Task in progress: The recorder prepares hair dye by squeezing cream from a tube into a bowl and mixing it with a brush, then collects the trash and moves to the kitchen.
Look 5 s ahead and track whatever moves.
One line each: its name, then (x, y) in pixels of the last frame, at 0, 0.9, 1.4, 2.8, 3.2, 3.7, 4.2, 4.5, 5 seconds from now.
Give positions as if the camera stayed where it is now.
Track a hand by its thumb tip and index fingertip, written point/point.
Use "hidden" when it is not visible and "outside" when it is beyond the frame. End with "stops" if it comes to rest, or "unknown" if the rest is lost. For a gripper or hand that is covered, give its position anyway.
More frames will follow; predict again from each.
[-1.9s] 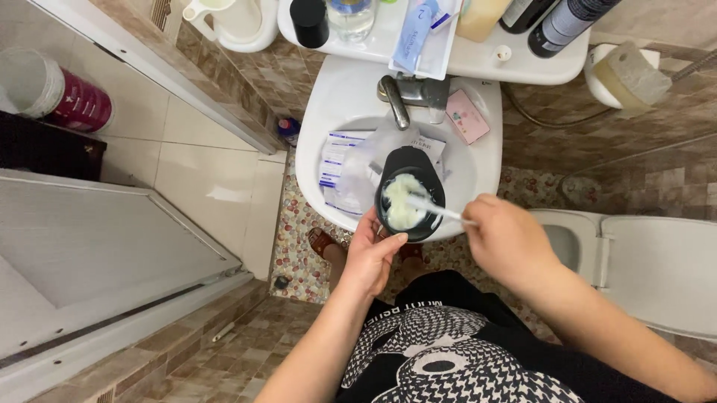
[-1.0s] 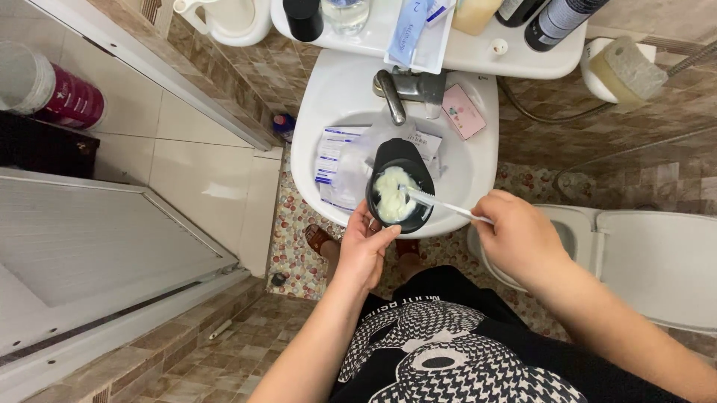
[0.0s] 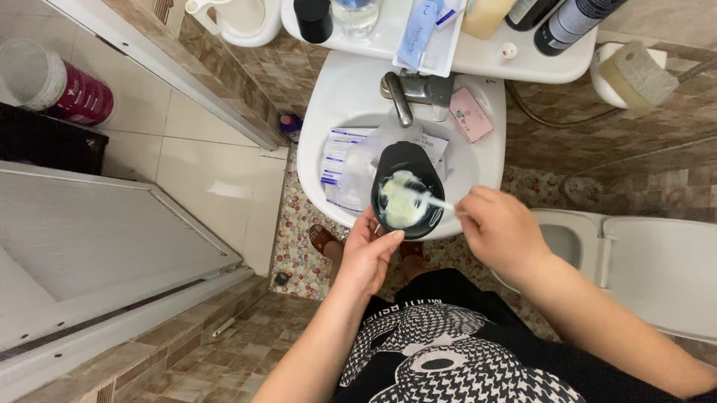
black mixing bowl: (408, 194) (423, 204) (421, 199) (422, 197) (417, 195) (420, 202) stops
white dye brush with comb: (435, 201) (441, 200) (442, 221) (434, 221) (442, 217) (450, 219) (451, 212) (445, 206) (445, 203)
left hand: (405, 233)/(386, 200) (412, 245)/(397, 203) (412, 242)/(393, 201) (414, 238)/(400, 203) (411, 236)/(396, 205) stops
right hand: (464, 217)/(462, 217) (478, 203)/(472, 204) (477, 228)/(476, 229) (462, 235)/(460, 229) (467, 240)/(465, 234) (482, 236)/(470, 232) (489, 221)/(476, 222) (485, 219)/(475, 220) (479, 221)/(474, 224)

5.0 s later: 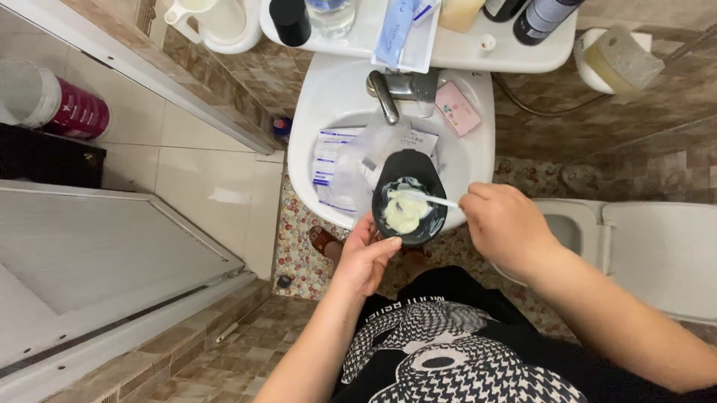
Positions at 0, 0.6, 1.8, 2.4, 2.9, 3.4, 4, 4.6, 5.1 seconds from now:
black mixing bowl: (409, 200) (411, 199) (414, 199) (419, 191) (420, 189) (411, 180) (416, 184) stops
white dye brush with comb: (435, 199) (442, 200) (431, 216) (437, 196) (438, 200) (437, 199) (435, 208) (435, 200) (438, 202)
left hand: (402, 241)/(388, 208) (405, 240)/(390, 207) (405, 240)/(392, 207) (409, 233)/(394, 198) (411, 231)/(394, 192) (404, 227)/(385, 188) (407, 232)/(387, 192) stops
right hand: (469, 216)/(465, 218) (479, 218)/(472, 219) (461, 222)/(456, 219) (472, 209)/(468, 206) (477, 208)/(466, 208) (471, 211)/(458, 197) (484, 204)/(455, 203) stops

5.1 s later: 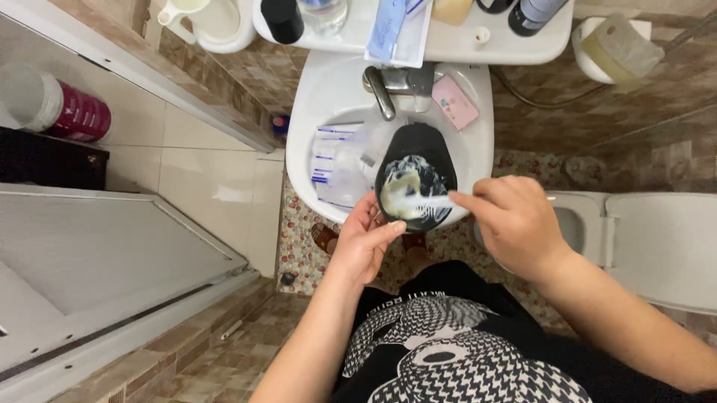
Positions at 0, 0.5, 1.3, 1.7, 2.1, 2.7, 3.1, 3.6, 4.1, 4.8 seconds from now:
white dye brush with comb: (435, 201) (433, 204) (434, 203) (441, 203) (444, 197) (437, 208) (444, 188) (449, 187) (446, 192) (441, 198)
right hand: (478, 202)/(457, 199) (476, 199)/(455, 199) (474, 199)/(457, 195) (480, 193)/(459, 195) (479, 192)/(465, 189) (475, 204)/(455, 199) (483, 191)/(464, 178) (489, 196)/(467, 189) (484, 194)/(469, 187) (471, 213)/(465, 206)

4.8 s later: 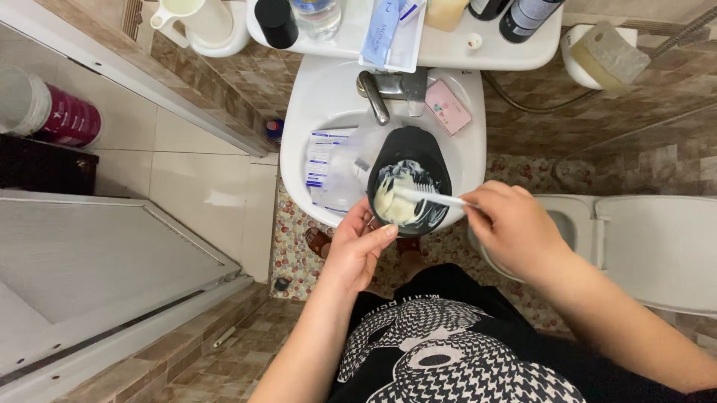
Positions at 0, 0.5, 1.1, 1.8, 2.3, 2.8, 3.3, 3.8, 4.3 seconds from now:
white dye brush with comb: (437, 198) (434, 197) (431, 215) (431, 198) (433, 183) (424, 194) (417, 207) (427, 194) (427, 192)
right hand: (467, 213)/(461, 206) (470, 214)/(462, 210) (465, 227)/(457, 222) (458, 211)/(455, 210) (459, 204)/(457, 202) (450, 204)/(449, 205) (449, 197)/(446, 198) (456, 193)/(456, 196) (456, 205)/(455, 201)

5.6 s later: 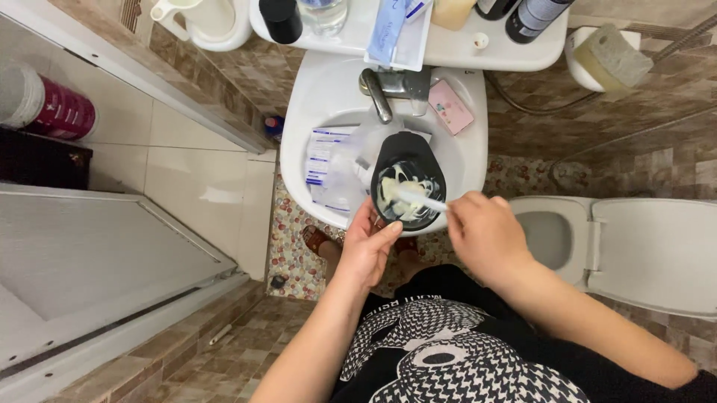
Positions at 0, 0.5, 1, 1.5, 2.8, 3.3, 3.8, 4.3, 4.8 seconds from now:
black mixing bowl: (408, 185) (411, 185) (407, 188) (410, 192) (413, 196) (423, 199) (425, 215) (420, 216) (413, 199)
left hand: (404, 225)/(385, 190) (407, 226)/(389, 190) (401, 227)/(382, 191) (402, 232)/(383, 193) (402, 233)/(391, 200) (396, 233)/(391, 192) (395, 236)/(396, 192) (396, 236)/(396, 191) (389, 226)/(381, 186)
right hand: (447, 220)/(448, 218) (446, 219)/(445, 214) (446, 224)/(444, 219) (462, 217)/(458, 214) (454, 202)/(452, 206) (464, 201)/(461, 202) (460, 198)/(453, 195) (457, 195)/(447, 194) (458, 198)/(456, 196)

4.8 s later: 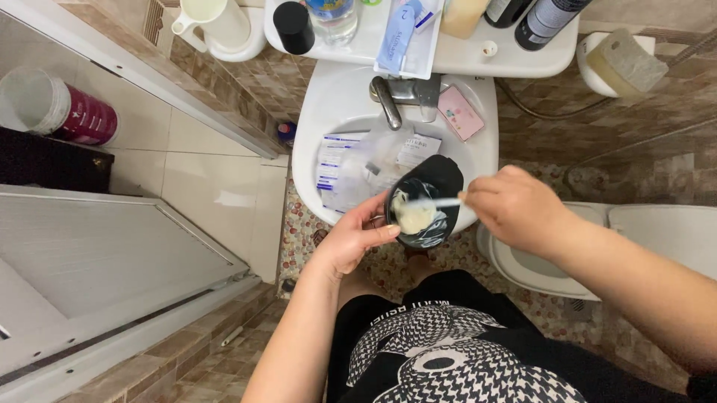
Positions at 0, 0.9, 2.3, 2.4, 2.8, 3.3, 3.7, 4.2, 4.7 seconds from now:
black mixing bowl: (425, 204) (415, 193) (338, 98) (338, 100) (337, 104) stops
white dye brush with comb: (435, 203) (432, 211) (361, 84) stops
bunch of plastic wrappers and paper packaging: (373, 170) (373, 170) (373, 170) (373, 170) (373, 170) (388, 153) (386, 145) (389, 158) (387, 146)
left hand: (400, 230)/(392, 191) (401, 223)/(389, 197) (346, 122)/(333, 121) (346, 123)/(336, 122) (344, 127)/(335, 133) (358, 175)/(333, 155) (390, 211)/(367, 177) (386, 218)/(395, 197) (408, 184)/(375, 159)
right hand: (470, 203)/(468, 201) (456, 228)/(454, 218) (467, 120)/(457, 116) (461, 119)/(451, 116) (450, 159)/(452, 154) (417, 182)/(447, 159) (402, 169)/(440, 167) (389, 186)/(431, 174) (399, 191)/(425, 169)

